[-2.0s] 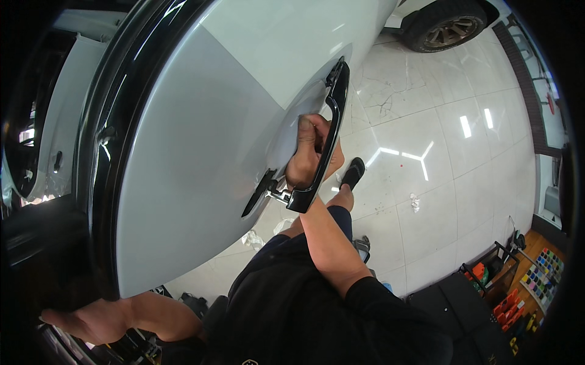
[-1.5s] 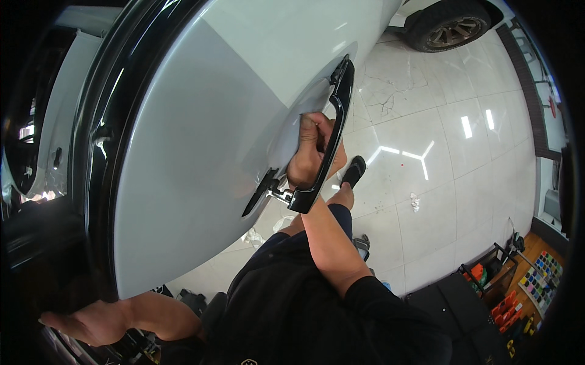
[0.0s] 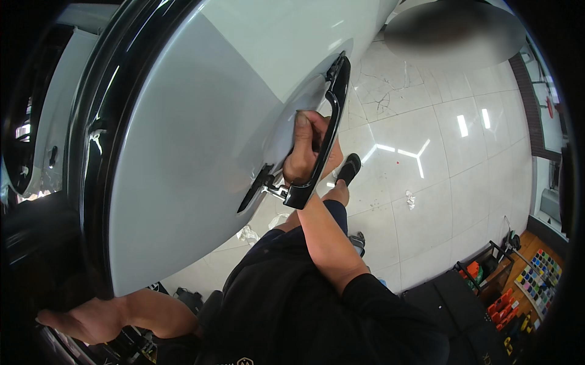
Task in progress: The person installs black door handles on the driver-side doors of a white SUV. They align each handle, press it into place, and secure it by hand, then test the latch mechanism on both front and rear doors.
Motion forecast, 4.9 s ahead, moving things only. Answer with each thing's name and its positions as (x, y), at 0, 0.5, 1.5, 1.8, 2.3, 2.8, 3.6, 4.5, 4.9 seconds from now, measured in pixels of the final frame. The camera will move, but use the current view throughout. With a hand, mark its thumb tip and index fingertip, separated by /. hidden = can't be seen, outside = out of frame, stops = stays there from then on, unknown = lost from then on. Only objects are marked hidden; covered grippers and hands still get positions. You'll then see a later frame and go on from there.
right hand: (301, 116)/(302, 115) (301, 113)/(303, 112) (297, 114)/(302, 111) (297, 109)/(302, 107) (303, 104)/(305, 107) (301, 112)/(303, 112) (301, 116)/(305, 112) (298, 111)/(300, 112) (298, 112)/(300, 113)

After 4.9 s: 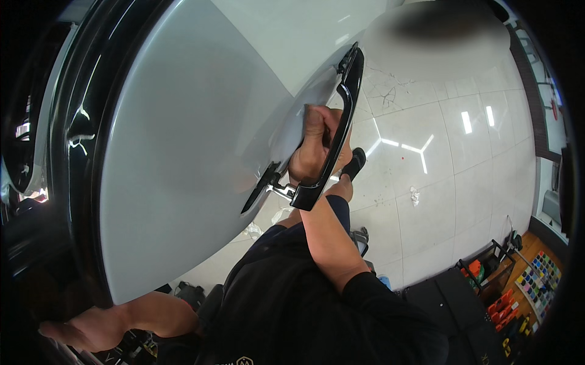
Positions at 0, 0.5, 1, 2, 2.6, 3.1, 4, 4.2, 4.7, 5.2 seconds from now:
black door handle: (342, 132) (341, 132) (344, 129) (338, 120) (335, 133) (342, 137) (348, 124) (355, 122) (343, 130) (344, 119)
white and gray car door: (247, 82) (245, 82) (272, 74) (272, 69) (228, 76) (228, 91) (276, 60) (290, 45) (282, 60) (278, 29)
right hand: (308, 109)/(310, 109) (304, 111)/(306, 114) (344, 137)/(354, 140) (304, 109)/(332, 82) (294, 129)/(305, 127) (294, 127)/(306, 123) (371, 139)/(336, 122) (347, 133)/(332, 135) (321, 145)/(321, 144) (317, 148)/(319, 129)

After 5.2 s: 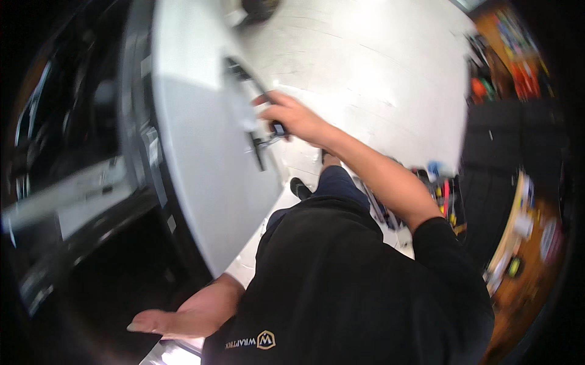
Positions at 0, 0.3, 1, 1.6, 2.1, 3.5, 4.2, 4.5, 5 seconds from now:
black door handle: (260, 90) (250, 96) (234, 93) hidden hidden (253, 96) (263, 91) stops
white and gray car door: (187, 91) (205, 77) (214, 83) (183, 94) stops
small black handle gasket: hidden (275, 153) (275, 153) (275, 153) (282, 157) (313, 207) (275, 118) (262, 89) (245, 53)
left hand: (144, 330)/(118, 332) (106, 278)/(85, 285) (93, 291)/(71, 274) (287, 190)/(284, 188) (279, 160)/(272, 159) (314, 217)/(315, 208) (269, 128)/(229, 98) (274, 129)/(231, 100) (246, 95)/(236, 98)
right hand: (261, 112)/(256, 109) (268, 123)/(261, 108) (361, 240)/(361, 234) (362, 260)/(371, 253) (363, 249)/(378, 249) (257, 107)/(258, 83) (272, 105)/(255, 85) (273, 106)/(255, 86) (277, 107)/(260, 88)

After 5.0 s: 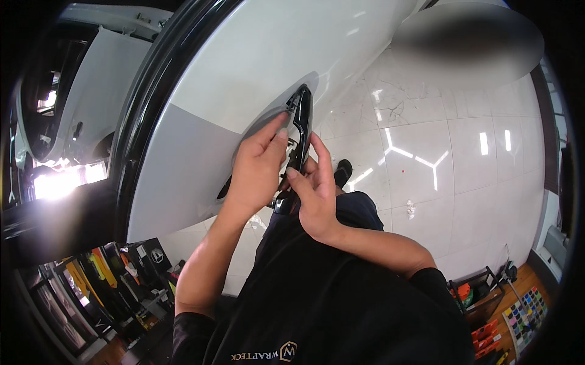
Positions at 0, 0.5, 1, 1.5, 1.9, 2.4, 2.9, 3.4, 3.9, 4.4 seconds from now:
black door handle: (302, 149) (298, 147) (302, 138) (301, 132) (300, 131) (299, 131) (299, 132) (299, 133) (295, 144) (291, 145)
small black handle gasket: (289, 146) (283, 134) (281, 144) (273, 128) (266, 116) (256, 109) (266, 121) (243, 144) (215, 174) (186, 209)
left hand: (283, 136)/(284, 117) (275, 115)/(294, 107) (308, 164)/(292, 167) (301, 142)/(281, 135) (301, 146)/(277, 111) (289, 153)/(266, 116) (299, 152)/(274, 111) (280, 155)/(278, 105) (268, 165)/(264, 124) (242, 220)/(248, 192)
right hand: (290, 173)/(310, 134) (302, 167)/(306, 135) (299, 121)/(300, 116) (287, 113)/(288, 116) (286, 114)/(290, 118) (286, 112)/(286, 116) (289, 113)/(294, 116) (291, 108)/(294, 112) (295, 112)/(296, 117) (268, 222)/(262, 199)

